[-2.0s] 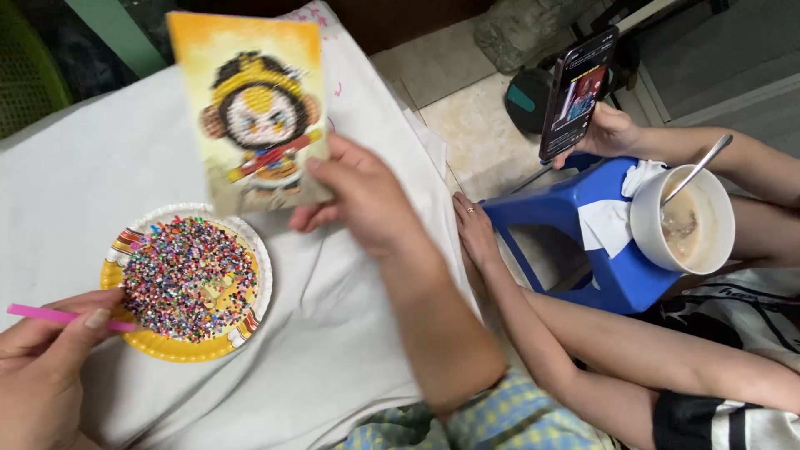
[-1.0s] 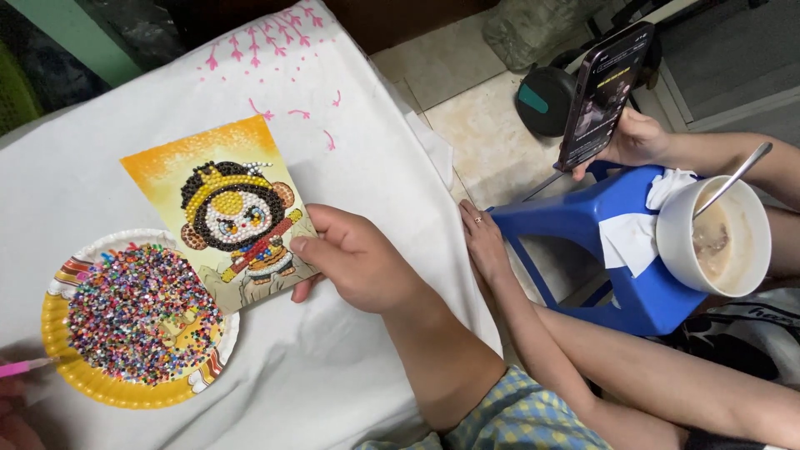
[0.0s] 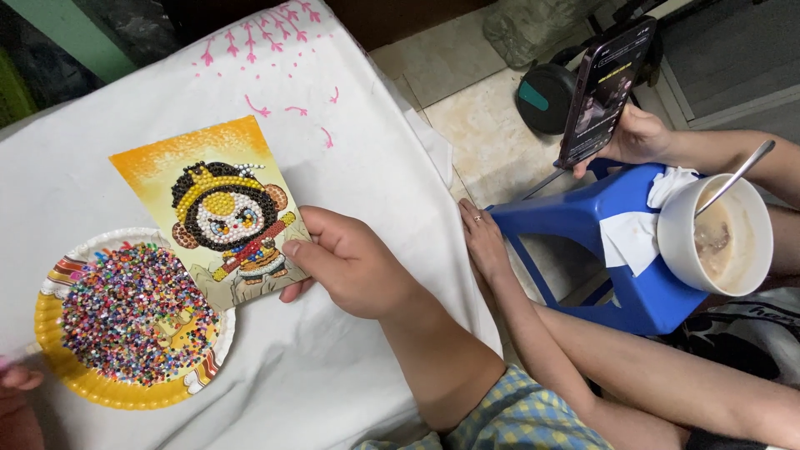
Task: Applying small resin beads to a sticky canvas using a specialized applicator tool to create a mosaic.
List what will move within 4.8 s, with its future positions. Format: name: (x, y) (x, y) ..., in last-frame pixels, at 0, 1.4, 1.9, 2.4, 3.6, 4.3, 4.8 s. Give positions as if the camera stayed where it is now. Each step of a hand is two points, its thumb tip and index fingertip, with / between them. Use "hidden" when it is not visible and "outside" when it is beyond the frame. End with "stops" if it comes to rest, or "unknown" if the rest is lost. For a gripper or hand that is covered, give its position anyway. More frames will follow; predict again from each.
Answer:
beaded cartoon monkey picture card: (214, 215) (213, 217) (213, 217) (213, 218) (211, 220) (213, 217) (239, 211)
pink applicator pen: (5, 361) (107, 379) (126, 371) (123, 360) (73, 363) (122, 368) outside
left hand: (22, 376)/(27, 368) (115, 385)/(135, 393) (136, 378)/(156, 374) (127, 362)/(152, 366) (80, 353)/(114, 361) (134, 363)/(161, 360) outside

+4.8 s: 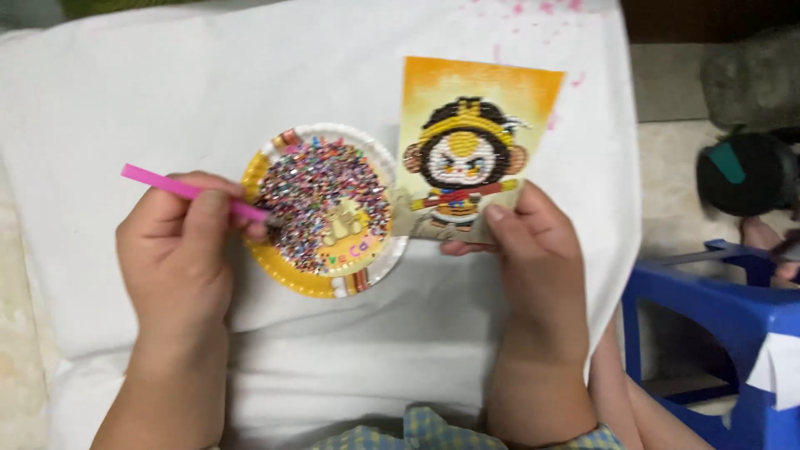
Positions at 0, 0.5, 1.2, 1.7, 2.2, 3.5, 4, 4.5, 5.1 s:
beaded cartoon monkey picture card: (470, 151) (471, 147) (468, 148) (467, 147) (394, 186) (401, 183) (481, 139) (477, 138) (492, 131)
pink applicator pen: (200, 195) (279, 223) (291, 222) (296, 221) (331, 308) (289, 273) (293, 222) (214, 202) (186, 199)
left hand: (224, 186)/(241, 191) (299, 219)/(307, 209) (310, 219)/(319, 204) (311, 216)/(323, 205) (339, 295)/(361, 278) (309, 262)/(326, 245) (304, 231)/(321, 233) (235, 210)/(242, 210) (204, 204)/(214, 221)
right hand: (487, 209)/(470, 189) (481, 209)/(467, 187) (482, 209)/(467, 188) (481, 210)/(467, 190) (432, 232)/(411, 232) (438, 231)/(421, 217) (484, 210)/(474, 183) (479, 214)/(472, 184) (488, 210)/(485, 178)

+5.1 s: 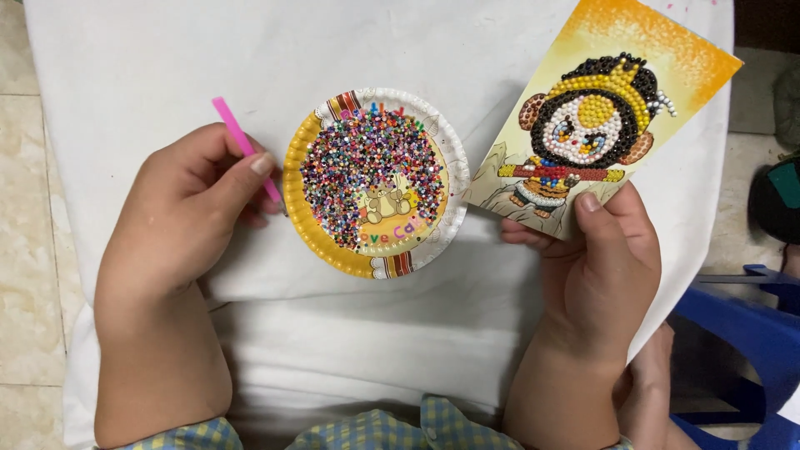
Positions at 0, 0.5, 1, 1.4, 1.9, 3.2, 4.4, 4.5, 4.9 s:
beaded cartoon monkey picture card: (595, 115) (623, 127) (411, 252) (622, 116) (473, 127) (538, 112) (529, 120) stops
pink applicator pen: (249, 153) (334, 133) (354, 3) (403, 29) (284, 83) (376, 275) (221, 161) (183, 155) (191, 156)
yellow and white paper plate of colorful beads: (375, 183) (431, 151) (460, 107) (455, 107) (331, 166) (279, 168) stops
left hand: (266, 160)/(275, 180) (351, 136)/(353, 157) (378, 13)/(376, 42) outside/(407, 12) (303, 97)/(286, 117) (317, 269)/(334, 270) (222, 139)/(272, 182) (176, 131)/(245, 165) (217, 145)/(213, 150)
right hand: (580, 201)/(570, 167) (599, 210)/(586, 179) (472, 271)/(463, 286) (593, 186)/(590, 147) (486, 193)/(470, 162) (534, 186)/(526, 142) (527, 194)/(525, 151) stops

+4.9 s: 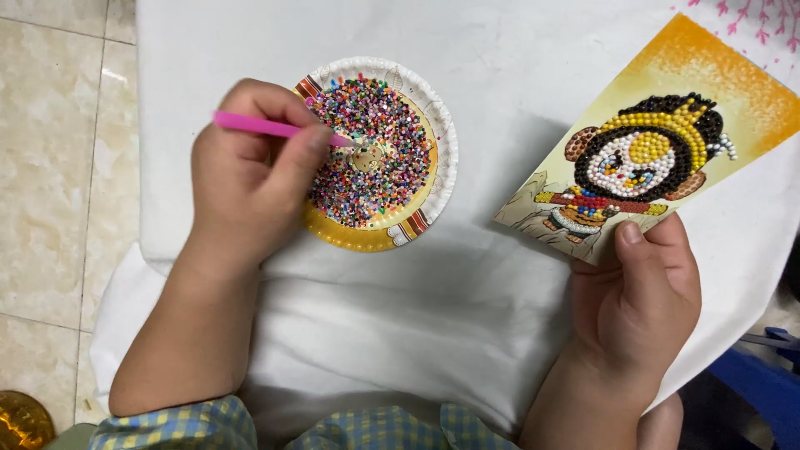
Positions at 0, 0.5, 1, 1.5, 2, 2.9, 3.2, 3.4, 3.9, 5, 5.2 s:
beaded cartoon monkey picture card: (648, 150) (627, 151) (596, 158) (516, 184) (494, 187) (487, 188) (521, 184) (580, 172) stops
pink applicator pen: (286, 131) (327, 156) (327, 157) (472, 276) (495, 270) (496, 261) (390, 230) (179, 85) (272, 102) (314, 117) (325, 125)
left hand: (313, 124)/(308, 129) (365, 158)/(352, 163) (364, 157)/(351, 166) (492, 274)/(500, 267) (519, 266)/(530, 260) (522, 255)/(526, 251) (415, 218)/(427, 223) (201, 74)/(210, 81) (297, 102)/(300, 109) (341, 126)/(340, 124) (349, 135)/(346, 134)
right hand: (627, 229)/(629, 180) (620, 233)/(609, 195) (597, 233)/(581, 210) (540, 244)/(517, 235) (530, 249)/(512, 265) (527, 250)/(527, 279) (542, 244)/(522, 236) (580, 242)/(566, 207) (584, 244)/(569, 219) stops

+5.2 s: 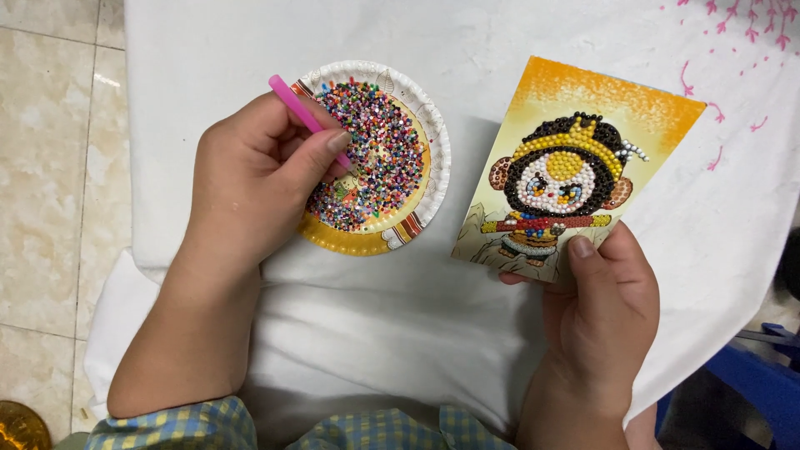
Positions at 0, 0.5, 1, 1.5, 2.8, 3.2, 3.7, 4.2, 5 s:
beaded cartoon monkey picture card: (568, 172) (566, 173) (564, 174) (487, 194) (461, 195) (516, 187) (528, 185) (534, 187) (534, 188)
pink applicator pen: (314, 125) (316, 130) (319, 132) (424, 250) (459, 246) (252, 122) (257, 98) (283, 116) (339, 141)
left hand: (338, 135)/(335, 134) (342, 139)/(341, 139) (344, 140)/(341, 139) (453, 246)/(459, 235) (493, 244)/(493, 232) (291, 132)/(292, 143) (290, 101)/(288, 103) (315, 122)/(313, 122) (359, 140)/(359, 146)
right hand: (574, 241)/(561, 219) (573, 243)/(561, 217) (571, 243)/(560, 220) (518, 253)/(500, 246) (504, 255)/(499, 282) (536, 246)/(518, 227) (546, 246)/(531, 223) (553, 251)/(538, 226) (554, 252)/(542, 219)

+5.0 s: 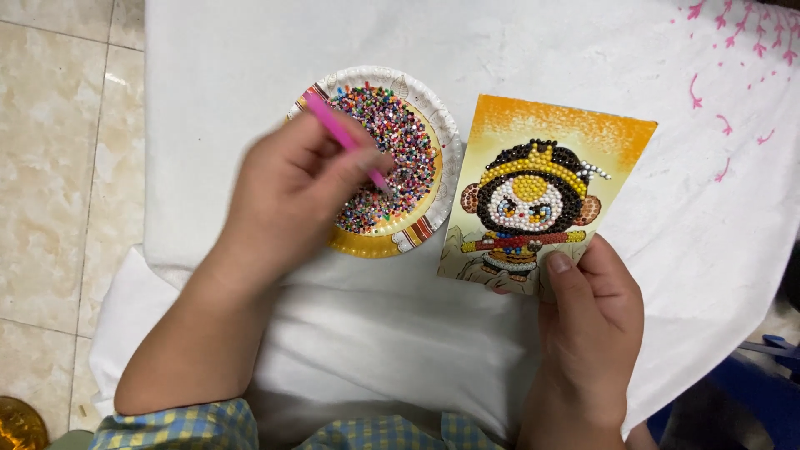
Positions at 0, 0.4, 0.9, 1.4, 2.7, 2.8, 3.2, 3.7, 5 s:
beaded cartoon monkey picture card: (536, 194) (538, 194) (536, 194) (538, 195) (465, 195) (465, 195) (467, 194) (544, 171) (555, 173)
pink applicator pen: (350, 144) (275, 102) (309, 129) (290, 110) (462, 232) (461, 231) (463, 226) (296, 144) (273, 154)
left hand: (369, 143)/(369, 149) (306, 105)/(303, 109) (329, 134)/(325, 143) (325, 115)/(320, 120) (500, 233)/(495, 216) (500, 232)/(494, 214) (502, 227)/(501, 211) (326, 152)/(324, 163) (303, 152)/(289, 145)
right hand: (554, 256)/(543, 223) (556, 255)/(546, 227) (556, 255)/(547, 222) (557, 258)/(547, 225) (503, 253)/(488, 260) (502, 253)/(484, 255) (503, 251)/(492, 271) (554, 238)/(541, 231) (566, 240)/(561, 210)

